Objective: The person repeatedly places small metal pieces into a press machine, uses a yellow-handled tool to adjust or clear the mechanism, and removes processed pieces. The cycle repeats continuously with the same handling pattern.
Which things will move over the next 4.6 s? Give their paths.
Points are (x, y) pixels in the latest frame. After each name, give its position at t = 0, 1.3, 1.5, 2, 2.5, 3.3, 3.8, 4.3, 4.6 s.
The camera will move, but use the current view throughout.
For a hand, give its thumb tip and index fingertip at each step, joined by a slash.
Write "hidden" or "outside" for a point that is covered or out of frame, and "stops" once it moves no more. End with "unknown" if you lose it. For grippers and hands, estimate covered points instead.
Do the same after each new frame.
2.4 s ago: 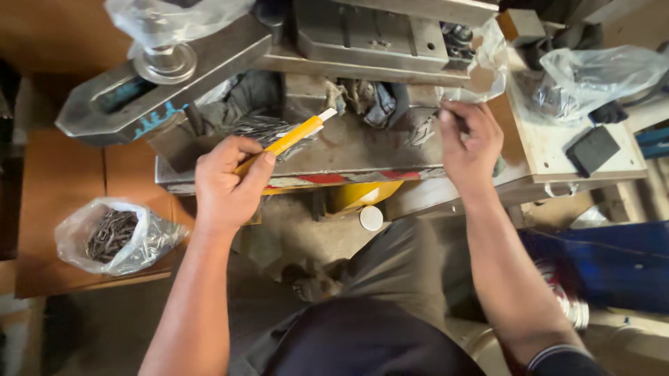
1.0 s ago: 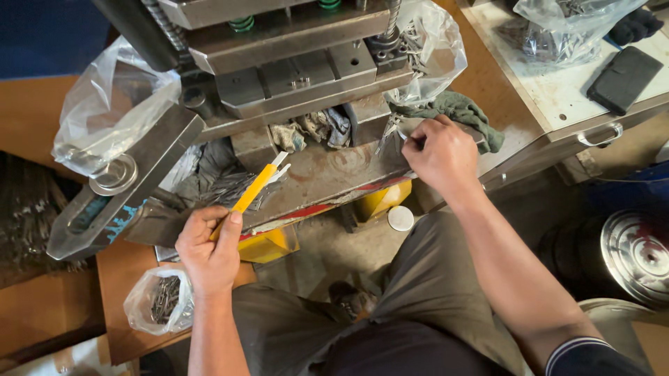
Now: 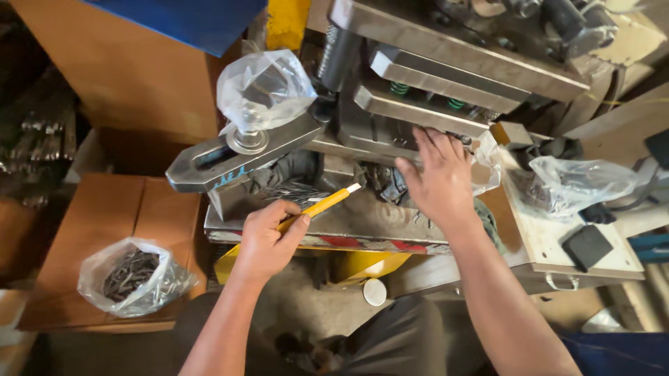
right hand: (400, 163)/(418, 131) (388, 135)/(408, 110) (387, 134)/(409, 111) (389, 134)/(410, 112) (387, 142)/(416, 114) (387, 154)/(420, 114) (392, 158)/(431, 117) (393, 159)/(426, 114) (397, 160)/(424, 121)

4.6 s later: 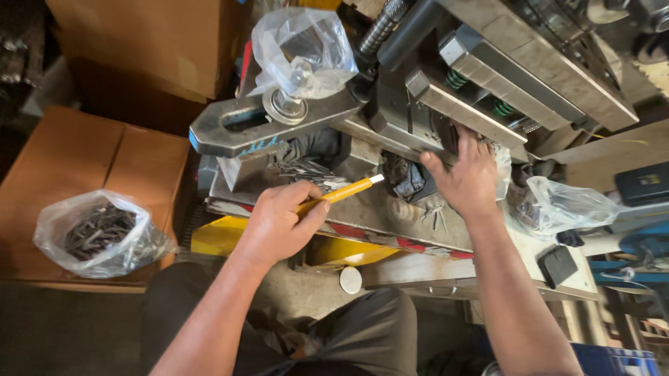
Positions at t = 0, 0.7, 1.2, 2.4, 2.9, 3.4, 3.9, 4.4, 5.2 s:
yellow-handled tool: (343, 193) (340, 176) (357, 152) (392, 131) (372, 154) (321, 182) stops
small thin metal strip: hidden hidden hidden hidden hidden hidden (375, 112) (390, 116) (408, 120)
left hand: (325, 205)/(318, 200) (312, 191)/(306, 193) (335, 169)/(327, 173) (370, 136)/(365, 138) (348, 173)/(341, 178) (300, 195)/(293, 197) (308, 193)/(298, 193) stops
right hand: (423, 156)/(460, 120) (391, 156)/(412, 107) (396, 156)/(422, 102) (391, 157)/(423, 106) (392, 162)/(413, 108) (389, 148)/(397, 120) (378, 121)/(386, 113) (338, 54)/(334, 31) (416, 134)/(422, 129)

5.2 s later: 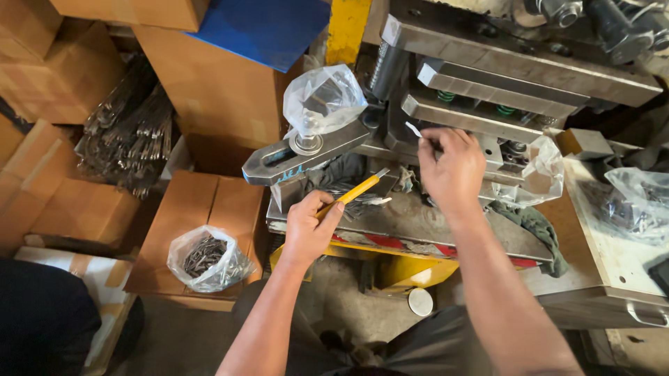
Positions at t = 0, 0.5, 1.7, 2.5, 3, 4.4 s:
right hand: (423, 140)/(427, 135) (406, 171)/(416, 123) (426, 187)/(429, 176) (399, 208)/(403, 205) (425, 202)/(422, 197) (410, 129)/(430, 107)

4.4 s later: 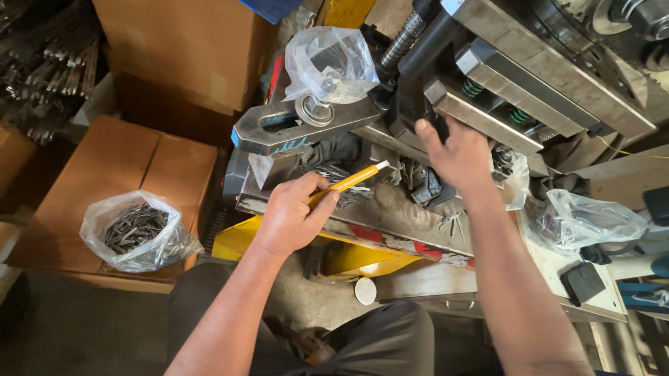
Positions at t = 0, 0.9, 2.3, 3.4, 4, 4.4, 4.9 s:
yellow-handled tool: (350, 182) (355, 182) (353, 183) (358, 176) (419, 130) (408, 135) (427, 137)
left hand: (336, 195)/(326, 192) (337, 196)/(328, 195) (331, 198)/(325, 194) (336, 188)/(330, 188) (404, 129)/(399, 129) (391, 144)/(386, 146) (411, 135)/(408, 136)
right hand: (418, 128)/(438, 109) (411, 156)/(444, 106) (436, 238)/(437, 253) (439, 248)/(443, 260) (432, 249)/(438, 260) stops

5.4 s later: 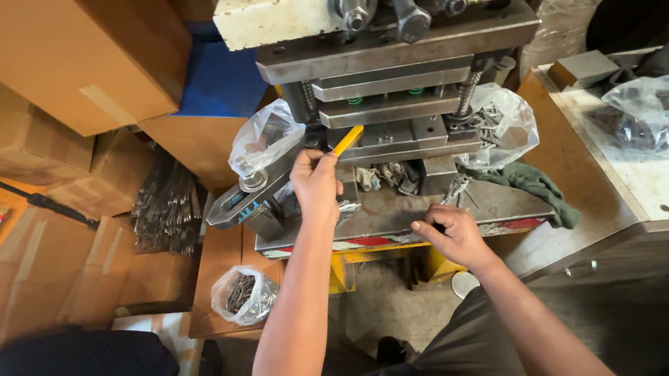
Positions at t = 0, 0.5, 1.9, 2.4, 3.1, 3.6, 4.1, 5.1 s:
yellow-handled tool: (347, 142) (346, 139) (326, 202) (326, 204) stops
left hand: (331, 153)/(328, 159) (336, 149)/(329, 158) (313, 218)/(308, 221) stops
right hand: (414, 226)/(432, 230) (414, 224)/(430, 230) (326, 158)/(334, 116) (263, 137)/(258, 132) (338, 156)/(352, 118) (336, 159)/(346, 123) (349, 146)/(346, 141) (345, 155)/(351, 105)

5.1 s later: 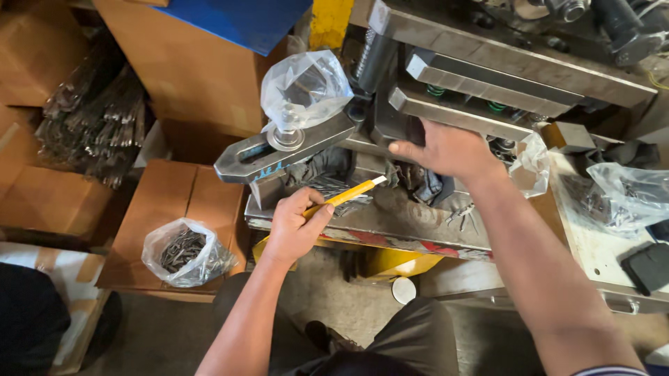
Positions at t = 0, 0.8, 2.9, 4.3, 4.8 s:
yellow-handled tool: (346, 195) (346, 191) hidden (362, 196) (358, 197)
left hand: (330, 207)/(322, 210) (328, 204)/(320, 205) (395, 230)/(390, 225) (343, 211)/(337, 210) (345, 212)/(338, 208)
right hand: (390, 150)/(410, 99) (411, 183)/(415, 171) (382, 283)/(376, 269) (435, 218)/(438, 210) (424, 154)/(441, 121)

